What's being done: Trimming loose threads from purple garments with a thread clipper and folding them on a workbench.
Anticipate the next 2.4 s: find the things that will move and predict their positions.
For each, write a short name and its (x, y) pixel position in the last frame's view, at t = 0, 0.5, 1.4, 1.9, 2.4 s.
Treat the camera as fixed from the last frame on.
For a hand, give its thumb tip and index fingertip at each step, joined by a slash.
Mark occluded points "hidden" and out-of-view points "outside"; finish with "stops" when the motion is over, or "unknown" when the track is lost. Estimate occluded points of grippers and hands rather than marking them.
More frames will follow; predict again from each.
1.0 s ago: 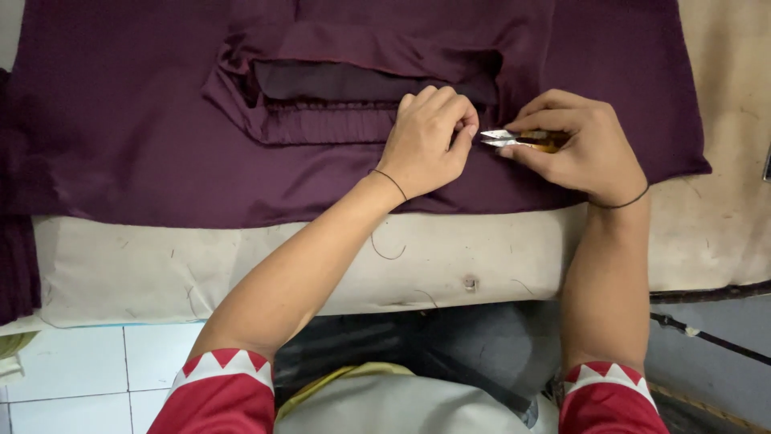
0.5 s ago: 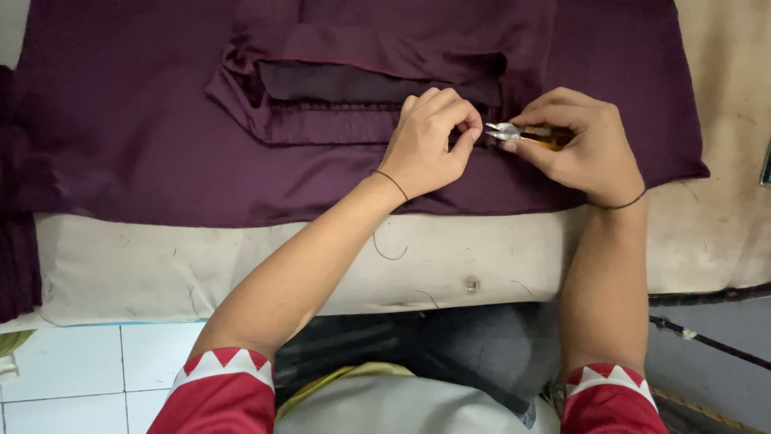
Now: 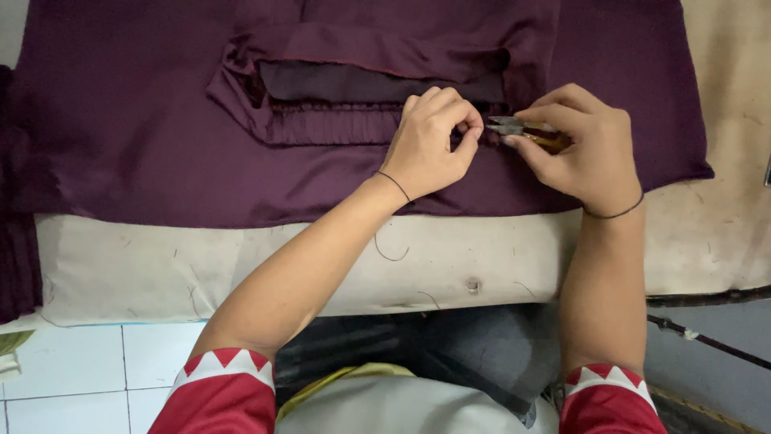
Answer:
yellow-handled thread clipper: (525, 130) (522, 125) (552, 104) (556, 118) (526, 111)
left hand: (471, 131)/(472, 137) (472, 132)/(472, 141) (470, 97)/(494, 69) (487, 98)/(488, 100) (478, 94)/(480, 97)
right hand: (504, 135)/(517, 118) (505, 124)/(517, 118) (536, 90)/(544, 91) (548, 87)/(549, 81) (505, 119)/(517, 106)

